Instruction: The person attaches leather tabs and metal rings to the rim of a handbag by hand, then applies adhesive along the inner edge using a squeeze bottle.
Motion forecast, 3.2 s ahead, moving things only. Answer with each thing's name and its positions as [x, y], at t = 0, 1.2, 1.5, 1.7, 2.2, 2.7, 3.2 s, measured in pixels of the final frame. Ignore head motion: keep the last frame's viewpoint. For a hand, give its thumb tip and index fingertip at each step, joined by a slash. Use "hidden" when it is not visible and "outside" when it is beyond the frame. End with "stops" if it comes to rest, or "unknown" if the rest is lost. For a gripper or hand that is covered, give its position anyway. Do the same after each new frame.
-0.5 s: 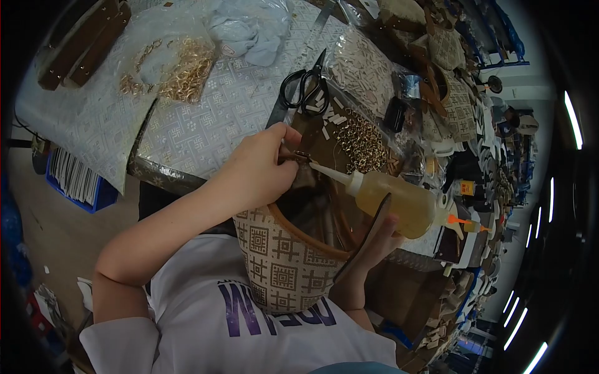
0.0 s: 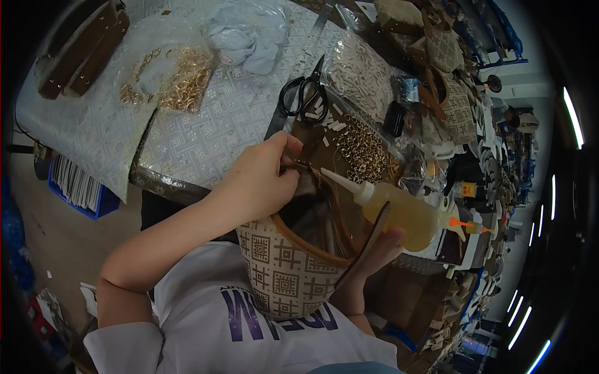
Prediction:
beige patterned handbag with brown trim: [299, 249] [298, 246] [294, 246] [293, 245] [292, 248] [291, 248] [286, 243]
glue squeeze bottle with white nozzle: [397, 213] [386, 209] [403, 207] [414, 209] [381, 215] [390, 218] [425, 223]
right hand: [398, 225]/[406, 202] [374, 212]/[401, 201] [401, 216]/[414, 202] [433, 228]/[425, 203] [380, 227]/[399, 202] [387, 231]/[407, 201] [441, 236]/[431, 212]

